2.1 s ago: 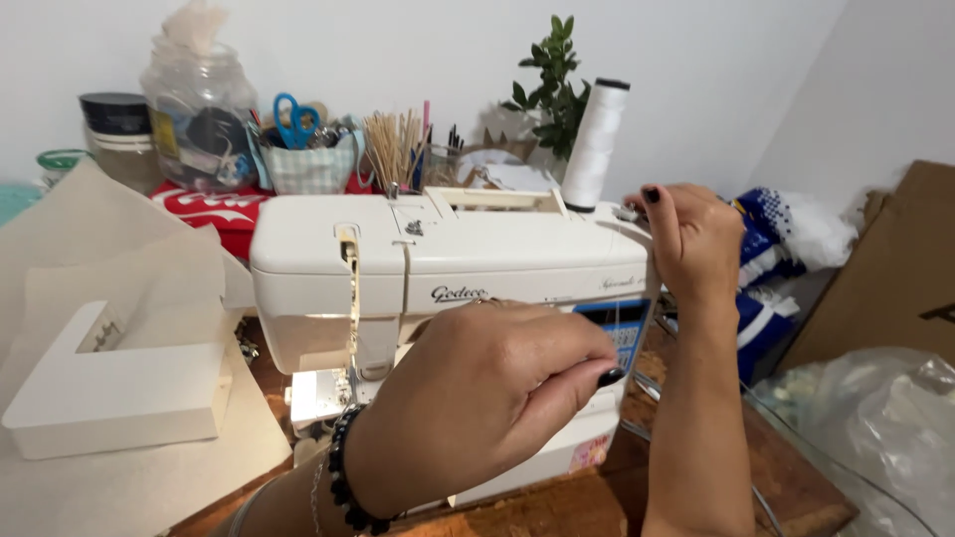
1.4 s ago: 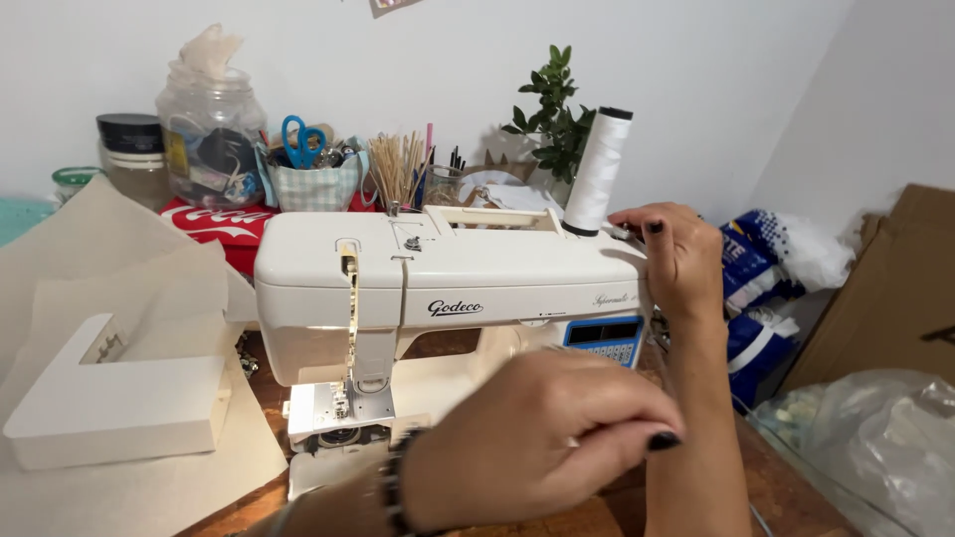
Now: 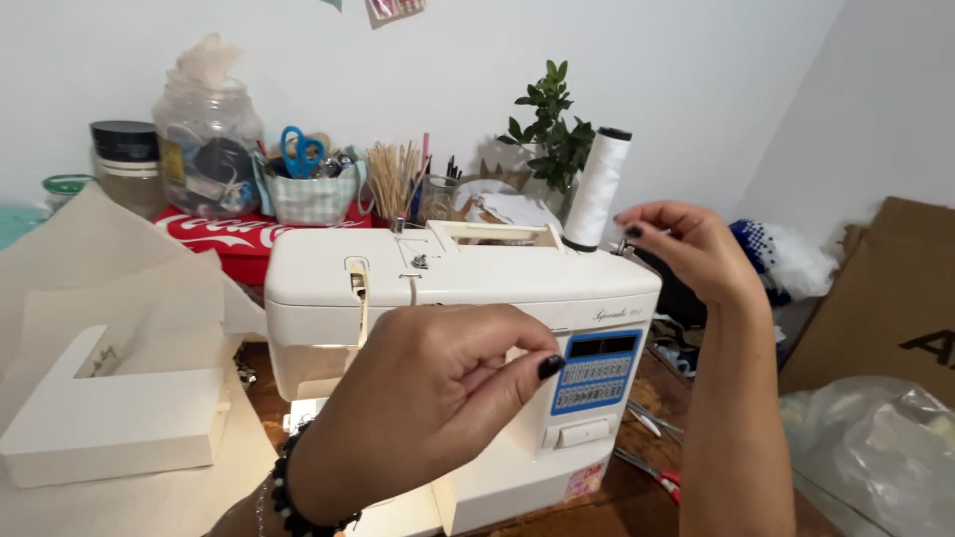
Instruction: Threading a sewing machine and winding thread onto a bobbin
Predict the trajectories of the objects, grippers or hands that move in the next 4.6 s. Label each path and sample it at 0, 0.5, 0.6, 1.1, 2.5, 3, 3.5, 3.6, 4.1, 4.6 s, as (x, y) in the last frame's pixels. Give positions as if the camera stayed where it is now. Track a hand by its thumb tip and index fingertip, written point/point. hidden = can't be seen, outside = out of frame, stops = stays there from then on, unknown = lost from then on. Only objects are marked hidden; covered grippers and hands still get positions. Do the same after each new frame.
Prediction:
small metal bobbin: (625, 236) (650, 184) (664, 142) (621, 249) (627, 261) (615, 257) (620, 258) (622, 258) (621, 258) (635, 258)
white thread strand: (579, 310) (546, 245) (557, 235) (441, 250) (446, 357) (471, 353) (509, 323) (527, 323) (637, 345) (506, 302)
white thread spool with black ends: (595, 191) (595, 191) (595, 191) (595, 191) (595, 191) (595, 191) (595, 191) (592, 200) (588, 197) (614, 202)
left hand: (543, 360)/(551, 366) (492, 284)/(496, 287) (498, 287)/(499, 293) (284, 256)/(306, 259) (385, 419)/(400, 425) (403, 422)/(410, 434) (414, 434)/(424, 448) (443, 453)/(466, 460) (662, 432)/(680, 432) (452, 367)/(478, 364)
right hand: (635, 233)/(624, 230) (663, 182)/(652, 174) (684, 142)/(673, 134) (635, 243)/(621, 236) (659, 258)/(638, 252) (631, 239)/(613, 248) (640, 262)/(635, 254) (641, 259)/(635, 250) (634, 251)/(610, 246) (656, 257)/(637, 251)

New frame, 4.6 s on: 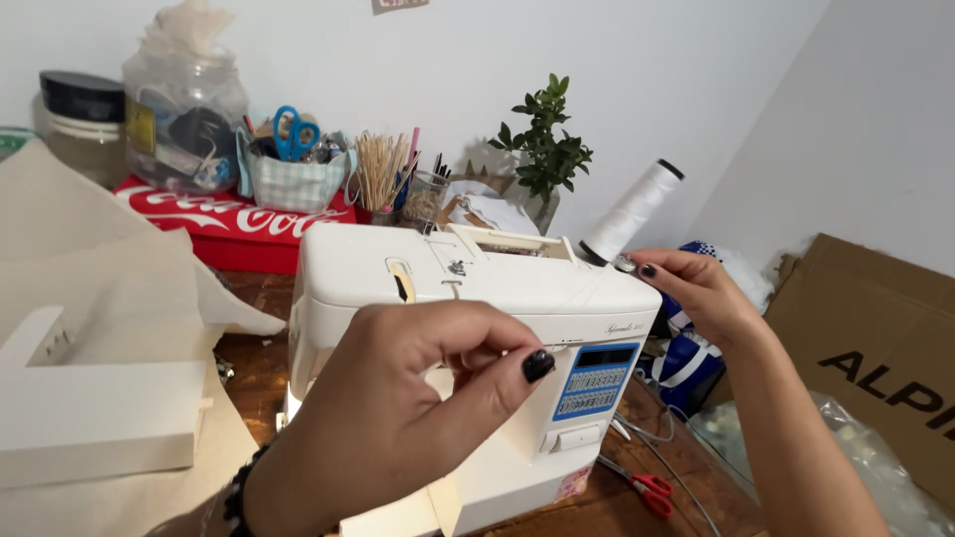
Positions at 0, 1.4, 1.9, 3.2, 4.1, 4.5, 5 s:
white thread strand: (576, 309) (638, 414) (559, 316) (557, 342) (705, 372) (556, 327) (544, 330)
white thread spool with black ends: (631, 213) (608, 204) (624, 212) (628, 216) (612, 209) stops
left hand: (525, 369)/(541, 367) (634, 518)/(658, 507) (495, 402)/(504, 408) (495, 419)/(498, 418) (741, 450)/(760, 448) (489, 395)/(493, 402) (475, 402)/(473, 417)
right hand: (646, 265)/(627, 258) (629, 263)/(605, 253) (633, 257)/(612, 257) (634, 266)/(628, 254) (636, 263)/(617, 259) stops

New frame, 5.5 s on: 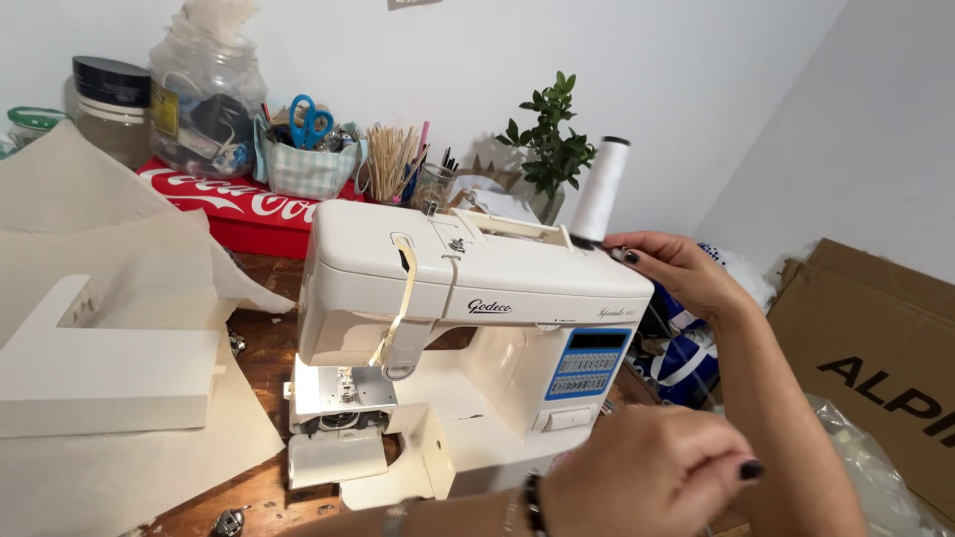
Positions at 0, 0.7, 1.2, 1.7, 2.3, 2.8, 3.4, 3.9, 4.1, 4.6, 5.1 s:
white thread strand: (688, 365) (553, 285) (537, 281) (680, 363) (548, 303) (533, 288) (592, 322) (666, 395) (596, 358) (543, 293) (552, 302)
white thread spool with black ends: (600, 192) (606, 201) (597, 204) (602, 193) (569, 195) (558, 199) (596, 197) (621, 207) (615, 212) (602, 210) (621, 211)
left hand: (723, 460)/(733, 457) (513, 353)/(515, 357) (482, 327)/(496, 330) (718, 466)/(730, 459) (504, 366)/(511, 369) (490, 338)/(496, 346) (575, 392)/(574, 411) (692, 487)/(707, 486) (569, 453)/(576, 461) (495, 347)/(500, 353) (491, 372)/(494, 387)
right hand: (628, 253)/(605, 243) (640, 251)/(623, 247) (638, 251)/(627, 251) (636, 248)/(609, 242) (644, 253)/(628, 250) (643, 254)/(631, 250) (635, 254)/(627, 255) (638, 249)/(615, 246) (639, 256)/(636, 252) (635, 253)/(630, 243) (643, 261)/(625, 252)

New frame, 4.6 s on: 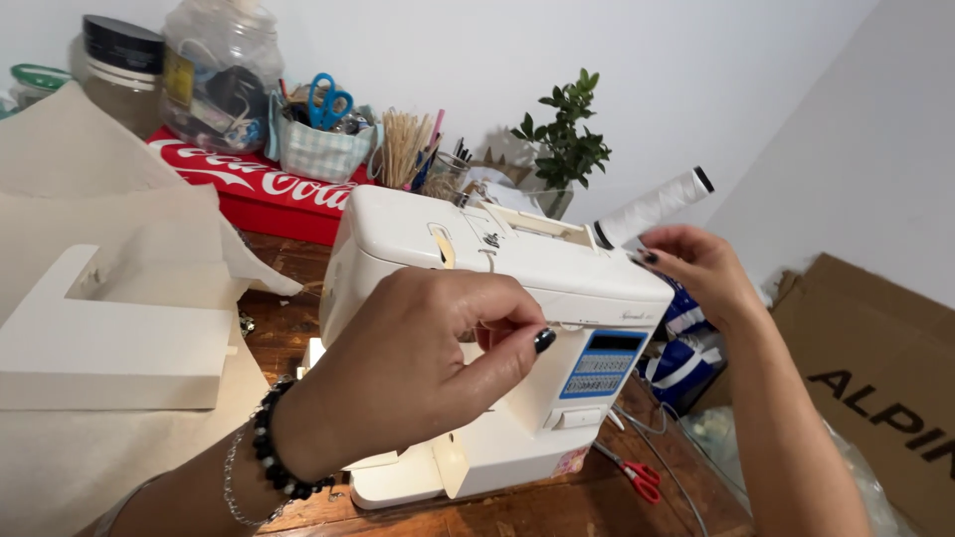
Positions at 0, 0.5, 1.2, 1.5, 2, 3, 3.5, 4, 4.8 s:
white thread strand: (583, 289) (583, 299) (657, 358) (599, 280) (593, 278) (705, 370) (624, 331) (596, 300) (734, 362)
white thread spool with black ends: (652, 209) (662, 211) (662, 195) (656, 194) (642, 194) (653, 207) (673, 198) (672, 212) (668, 207)
left hand: (532, 341)/(534, 347) (518, 366)/(518, 380) (643, 449)/(647, 457) (532, 330)/(533, 339) (520, 318)/(520, 328) (739, 465)/(731, 472) (573, 412)/(569, 435) (550, 356)/(539, 370) (775, 453)/(775, 452)

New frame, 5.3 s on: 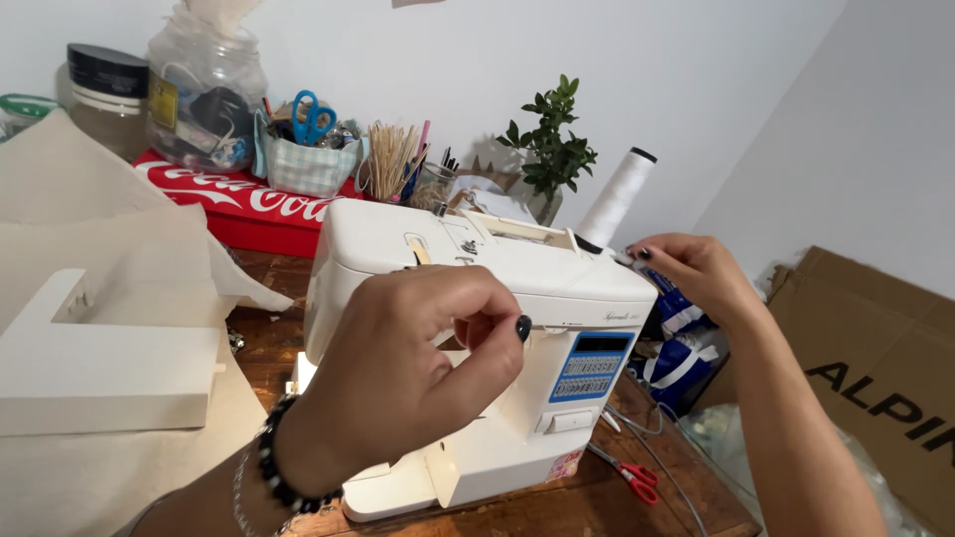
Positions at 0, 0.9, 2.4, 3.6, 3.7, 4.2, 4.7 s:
white thread strand: (571, 285) (565, 290) (557, 286) (713, 354) (710, 347) (595, 264) (578, 264)
white thread spool with black ends: (615, 201) (618, 211) (606, 204) (669, 199) (677, 198) (657, 191) (640, 193)
left hand: (510, 333)/(505, 349) (506, 329)/(506, 341) (481, 327)/(482, 333) (739, 412)/(738, 418) (704, 404)/(714, 427) (523, 303)/(522, 312) (510, 297)/(505, 309)

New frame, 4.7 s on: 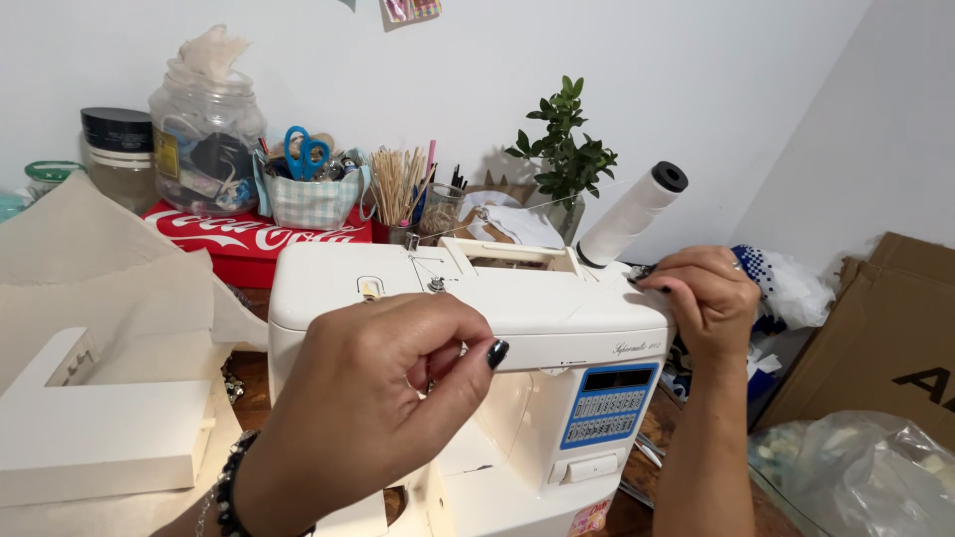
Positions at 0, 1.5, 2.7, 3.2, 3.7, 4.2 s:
white thread strand: (563, 309) (624, 357) (594, 330) (582, 327) (718, 376) (604, 375)
white thread spool with black ends: (631, 216) (637, 212) (645, 216) (641, 220) (658, 216) (697, 228)
left hand: (482, 355)/(477, 370) (588, 431)/(587, 442) (513, 390)/(511, 408) (508, 386)/(503, 399) (756, 452)/(756, 462) (525, 462)/(518, 484)
right hand: (666, 271)/(643, 279) (674, 257)/(633, 264) (683, 268)/(631, 271) (678, 269)/(629, 270) (675, 254)/(642, 263) (683, 266)/(635, 268)

